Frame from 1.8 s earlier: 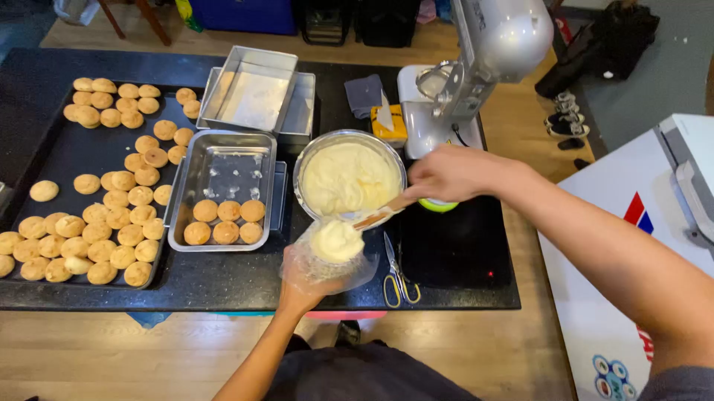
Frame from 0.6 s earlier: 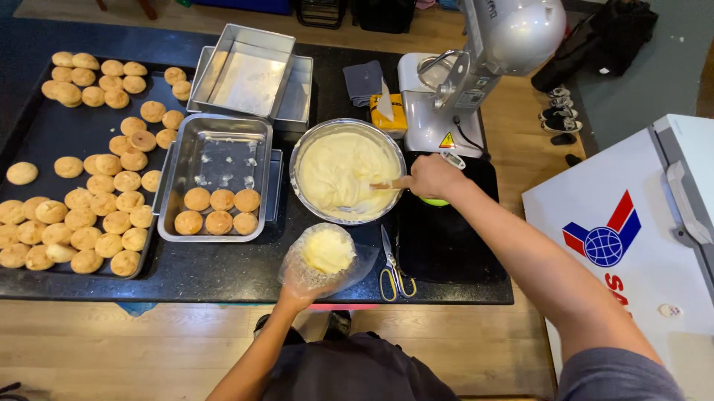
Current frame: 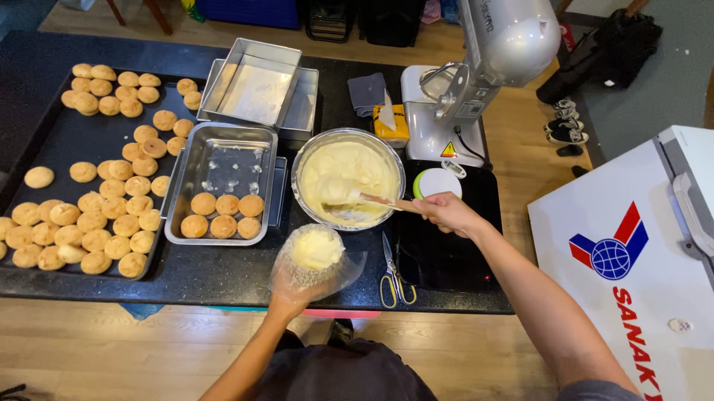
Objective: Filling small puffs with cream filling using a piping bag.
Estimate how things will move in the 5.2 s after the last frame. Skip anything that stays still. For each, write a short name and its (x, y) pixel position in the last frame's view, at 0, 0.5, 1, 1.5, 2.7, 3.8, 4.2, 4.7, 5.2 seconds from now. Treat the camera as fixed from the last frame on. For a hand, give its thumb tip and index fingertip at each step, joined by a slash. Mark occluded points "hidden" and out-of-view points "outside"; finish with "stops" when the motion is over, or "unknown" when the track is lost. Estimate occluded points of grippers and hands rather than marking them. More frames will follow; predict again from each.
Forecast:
wooden-handled spatula: (374, 199) (385, 209) (406, 194) (382, 207) stops
plastic piping bag of cream: (316, 255) (319, 247) (307, 250) (323, 273) (324, 262) (327, 178) (335, 175) (341, 177) (379, 172)
left hand: (333, 282)/(312, 244) (334, 274)/(310, 230) (330, 280)/(313, 255) (327, 300)/(316, 266) (270, 240)/(277, 245) (376, 154)/(355, 132) (373, 173)/(358, 134) (381, 163)/(363, 130) (372, 208)/(364, 156)
right hand: (414, 204)/(426, 219) (440, 205)/(449, 214) (460, 206)/(469, 197) (405, 207)/(416, 221) (402, 242)/(389, 240) (336, 148)/(344, 127) (320, 137)/(325, 117) (336, 156)/(328, 149) (416, 140)/(386, 132)

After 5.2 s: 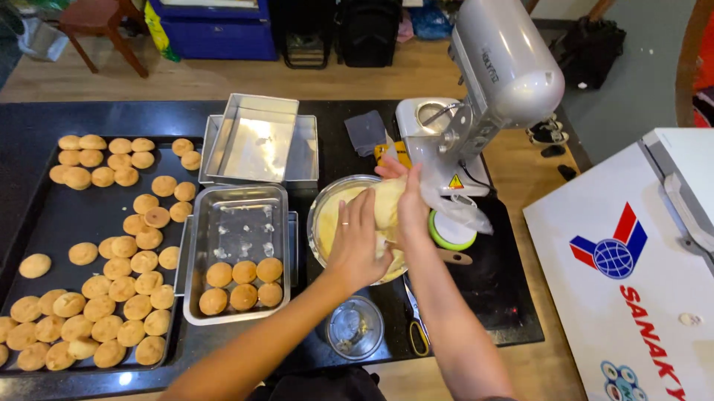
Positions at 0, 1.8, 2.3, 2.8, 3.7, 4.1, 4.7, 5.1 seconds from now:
plastic piping bag of cream: (387, 204) (424, 244) (443, 257) (461, 270) (402, 248) (389, 239) stops
small golden puff: (148, 237) (148, 237) (148, 237) (148, 234) (290, 209) (319, 213) (318, 221) (319, 223)
left hand: (387, 243)/(374, 194) (111, 261)/(101, 254) (147, 244)/(140, 232) (153, 235)/(147, 224) (278, 206)/(282, 198) (306, 213)/(315, 201) (309, 227)/(315, 208) (312, 228)/(318, 210)
right hand: (420, 165)/(385, 158) (461, 250)/(463, 256) unknown

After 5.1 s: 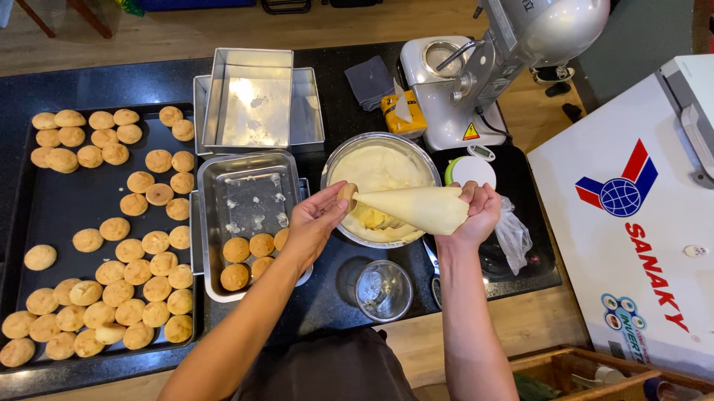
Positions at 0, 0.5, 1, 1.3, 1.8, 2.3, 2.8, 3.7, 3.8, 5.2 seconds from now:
plastic piping bag of cream: (424, 208) (423, 209) (423, 211) (425, 213) (431, 214) (460, 226) (464, 230) (471, 225) (471, 225) (424, 216)
small golden puff: (347, 196) (348, 195) (349, 197) (350, 198) (354, 205) (358, 227) (276, 211) (277, 221) stops
small golden puff: (180, 237) (180, 237) (180, 237) (180, 237) (180, 237) (180, 237) (180, 237) (182, 236) (185, 236) (343, 203)
left hand: (344, 204)/(346, 183) (344, 203)/(346, 183) (346, 204)/(348, 184) (347, 205)/(349, 186) (354, 210)/(353, 191) (353, 242)/(366, 219) (284, 221)/(271, 187) (186, 239)/(180, 224) (187, 239)/(182, 223) (341, 213)/(342, 187)
right hand: (488, 188)/(476, 211) (487, 191)/(473, 213) (484, 190)/(473, 213) (487, 194)/(477, 216) (492, 197)/(485, 219) (532, 215)/(515, 235) (537, 222)/(519, 242) (528, 221)/(525, 239) (525, 224)/(523, 241) (490, 189)/(481, 216)

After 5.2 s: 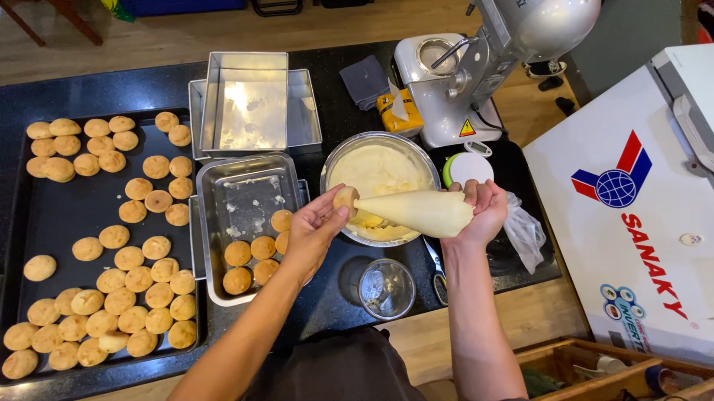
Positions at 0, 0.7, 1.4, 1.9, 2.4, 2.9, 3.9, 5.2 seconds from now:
plastic piping bag of cream: (426, 212) (423, 212) (427, 211) (454, 216) (461, 225) (460, 221) (440, 212) (412, 220)
small golden puff: (346, 202) (346, 201) (348, 208) (353, 217) (295, 226) (253, 227) stops
small golden puff: (165, 270) (165, 270) (165, 270) (165, 270) (165, 270) (195, 254) (262, 219) (332, 214)
left hand: (345, 211)/(344, 186) (342, 208)/(345, 187) (348, 215)/(346, 193) (358, 228)/(356, 199) (303, 248)/(306, 219) (214, 228)/(206, 217) (256, 224)/(258, 212) (328, 220)/(329, 199)
right hand: (489, 182)/(482, 210) (485, 182)/(476, 209) (489, 187)/(480, 210) (520, 204)/(508, 225) (524, 218)/(515, 235) (511, 218)/(508, 231) (487, 197)/(488, 209) (478, 188)/(466, 216)

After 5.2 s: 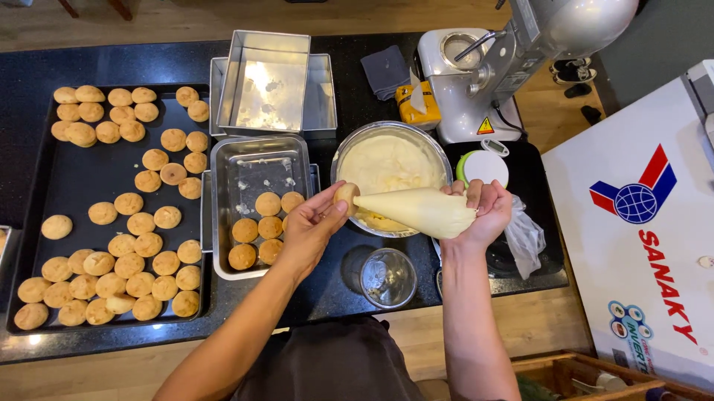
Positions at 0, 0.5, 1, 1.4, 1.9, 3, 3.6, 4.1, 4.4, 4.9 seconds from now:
plastic piping bag of cream: (426, 212) (424, 212) (428, 215) (428, 217) (442, 215) (450, 222) (455, 221) (484, 224) (475, 218) (432, 211)
small golden puff: (347, 198) (348, 200) (350, 203) (353, 206) (349, 202) (250, 195) (237, 207) stops
small golden puff: (167, 216) (167, 216) (167, 216) (167, 216) (167, 216) (167, 216) (167, 216) (163, 218) (174, 222) (295, 190)
left hand: (342, 204)/(345, 184) (344, 205)/(346, 186) (349, 212)/(347, 191) (354, 214)/(355, 191) (347, 202)/(347, 194) (257, 199)/(258, 188) (243, 217)/(244, 201) (167, 220)/(150, 210) (176, 223)/(171, 219) (285, 195)/(289, 188)
right hand: (497, 184)/(482, 212) (492, 182)/(480, 213) (493, 191)/(481, 214) (489, 196)/(481, 217) (506, 203)/(497, 224) (510, 214)/(503, 233) (511, 212)/(505, 230) (527, 229)/(522, 236) (525, 218)/(522, 219) (483, 202)/(483, 219)

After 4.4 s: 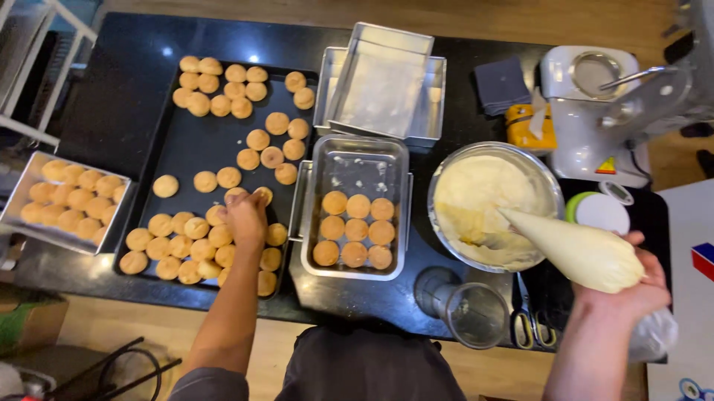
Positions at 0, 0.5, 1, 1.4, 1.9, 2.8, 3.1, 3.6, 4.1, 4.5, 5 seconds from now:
plastic piping bag of cream: (582, 252) (547, 240) (541, 245) (539, 244) (538, 242) (536, 244) (560, 250) (571, 259) (572, 261) (566, 259) (578, 254)
small golden puff: (262, 196) (400, 190) (452, 208) (451, 213) (451, 212) (448, 215) (444, 213) (447, 241) (378, 180) stops
left hand: (264, 198)/(260, 192) (390, 195)/(394, 187) (445, 214)/(453, 192) (452, 221)/(455, 197) (452, 218)/(454, 196) (454, 226)/(455, 201) (452, 225)/(454, 201) (444, 256)/(467, 237) (386, 190)/(382, 160) (368, 201)/(364, 178) (271, 233)/(265, 221)
right hand: (650, 265)/(647, 266) (616, 243)/(613, 262) (643, 238)/(624, 268) (645, 225)/(617, 259) (646, 228)/(614, 257) (624, 236)/(609, 259) (653, 260)/(630, 279) (666, 275)/(642, 291) (668, 275)/(643, 293) (660, 274)/(641, 283) (638, 266)/(634, 270)

